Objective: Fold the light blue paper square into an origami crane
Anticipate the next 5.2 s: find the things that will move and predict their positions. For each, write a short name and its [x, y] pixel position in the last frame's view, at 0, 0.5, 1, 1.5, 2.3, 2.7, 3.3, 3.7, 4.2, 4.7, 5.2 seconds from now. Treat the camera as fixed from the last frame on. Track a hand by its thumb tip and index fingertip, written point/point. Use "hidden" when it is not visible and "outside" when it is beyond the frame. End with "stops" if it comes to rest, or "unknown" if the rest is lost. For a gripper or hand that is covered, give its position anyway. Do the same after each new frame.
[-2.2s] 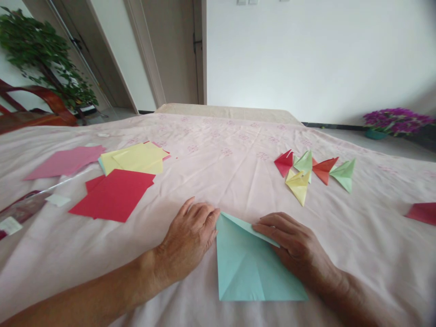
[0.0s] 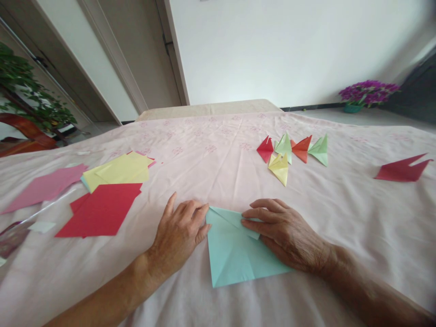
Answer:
left hand: [206, 222]/[211, 208] [204, 220]/[211, 208] [199, 218]/[211, 210] [199, 221]/[210, 210] [198, 220]/[209, 210] [196, 218]/[214, 206] [199, 222]/[216, 209] [200, 222]/[214, 208] [200, 222]/[218, 207] [201, 226]/[220, 212] [198, 229]/[221, 217]
right hand: [261, 232]/[240, 227] [260, 235]/[241, 230] [257, 236]/[246, 241] [244, 220]/[225, 213] [240, 225]/[221, 216] [238, 225]/[220, 215] [240, 224]/[218, 211] [238, 225]/[220, 214] [242, 224]/[222, 211] [248, 231]/[231, 217] [292, 247]/[268, 232]

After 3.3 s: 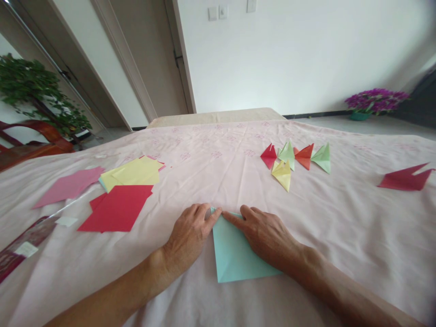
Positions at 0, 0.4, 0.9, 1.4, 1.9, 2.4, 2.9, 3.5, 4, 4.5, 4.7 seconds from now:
light blue origami paper: [240, 249] [240, 249] [240, 250] [241, 250] [247, 250] [241, 246] [243, 240] [249, 232] [248, 230] stops
left hand: [206, 222]/[222, 211] [206, 222]/[219, 210] [207, 222]/[223, 209] [207, 226]/[225, 214] [205, 229]/[226, 218] [189, 219]/[211, 203] [198, 220]/[216, 211] [207, 222]/[217, 219] [212, 220]/[218, 218] [214, 219]/[218, 219] [214, 219]/[214, 221]
right hand: [244, 225]/[223, 213] [242, 226]/[225, 215] [246, 226]/[227, 213] [251, 232]/[235, 219] [293, 248]/[270, 233] [242, 299]/[222, 245] [257, 269]/[232, 246] [263, 240]/[274, 257] [259, 232]/[272, 245] [263, 243]/[244, 229] [254, 238]/[244, 234]

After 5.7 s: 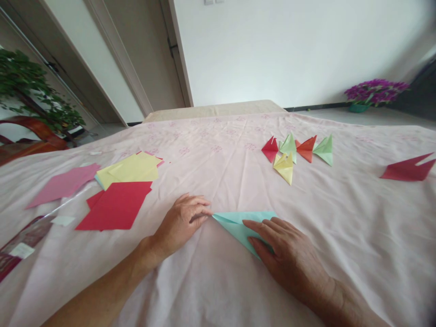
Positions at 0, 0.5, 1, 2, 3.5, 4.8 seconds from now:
light blue origami paper: [247, 228] [246, 229] [247, 231] [252, 233] [257, 235] [259, 230]
left hand: [207, 216]/[213, 215] [212, 216]/[212, 218] [212, 216]/[212, 218] [213, 215]/[211, 218] [220, 232]/[235, 227] [201, 236]/[222, 221]
right hand: [253, 237]/[243, 226] [253, 237]/[244, 228] [255, 236]/[246, 233] [265, 246]/[252, 230] [268, 246]/[254, 236] [269, 266]/[241, 243]

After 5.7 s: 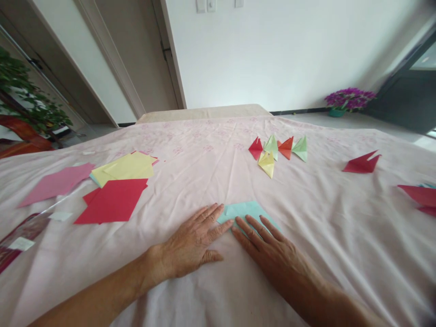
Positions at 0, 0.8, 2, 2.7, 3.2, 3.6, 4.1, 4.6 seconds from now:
light blue origami paper: [245, 213] [250, 224] [242, 241] [245, 241] [245, 239] [244, 241] [248, 228] [245, 224]
left hand: [223, 261]/[232, 222] [224, 223]/[229, 202] [226, 284]/[243, 259] [224, 265]/[231, 259] [221, 262]/[230, 258] [236, 294]/[253, 280] [222, 246]/[230, 230] [221, 233]/[228, 227]
right hand: [260, 248]/[234, 232] [294, 275]/[277, 253] [267, 250]/[247, 229] [268, 240]/[253, 224] [266, 240]/[256, 220] [262, 235]/[250, 224] [280, 225]/[280, 198] [275, 254]/[238, 227]

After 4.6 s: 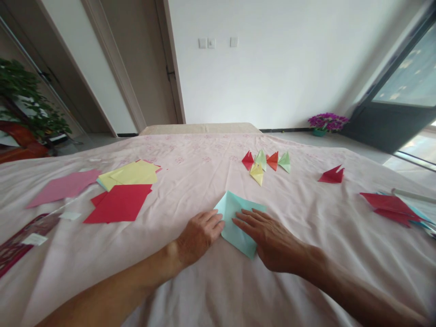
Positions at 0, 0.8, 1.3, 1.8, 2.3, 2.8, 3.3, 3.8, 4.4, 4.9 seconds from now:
light blue origami paper: [238, 221] [233, 199] [232, 199] [234, 200] [237, 211] [240, 212] [238, 215] stops
left hand: [219, 229]/[225, 224] [204, 211]/[214, 207] [204, 206]/[212, 205] [211, 204]/[216, 204] [217, 216]/[223, 208] [216, 214]/[223, 205] [214, 213]/[222, 204] [215, 212]/[220, 202] [213, 210]/[218, 200] [212, 206]/[215, 196]
right hand: [263, 244]/[233, 222] [248, 215]/[238, 214] [247, 217]/[236, 215] [239, 219]/[230, 216] [244, 198]/[246, 181] [242, 195]/[242, 195] [241, 197]/[235, 197] [246, 201]/[230, 198] [245, 204]/[227, 201] [242, 204]/[227, 202]

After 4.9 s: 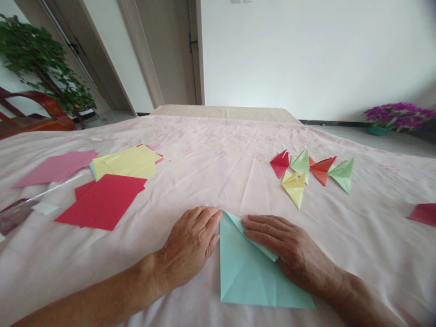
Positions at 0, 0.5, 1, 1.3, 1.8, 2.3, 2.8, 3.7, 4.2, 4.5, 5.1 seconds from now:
left hand: [217, 234]/[224, 217] [216, 230]/[224, 215] [214, 223]/[224, 216] [215, 223]/[222, 219] [220, 212]/[216, 216] [221, 211]/[224, 212] [221, 216]/[222, 217] [213, 222]/[226, 214] [219, 222]/[224, 219] [229, 225]/[224, 225] [221, 226]/[223, 223]
right hand: [268, 244]/[242, 235] [268, 244]/[243, 236] [266, 242]/[244, 237] [262, 243]/[244, 236] [262, 242]/[245, 237] [262, 243]/[245, 237] [268, 242]/[246, 237] [275, 235]/[255, 231] [272, 247]/[261, 238] [281, 255]/[269, 257] [263, 250]/[246, 231]

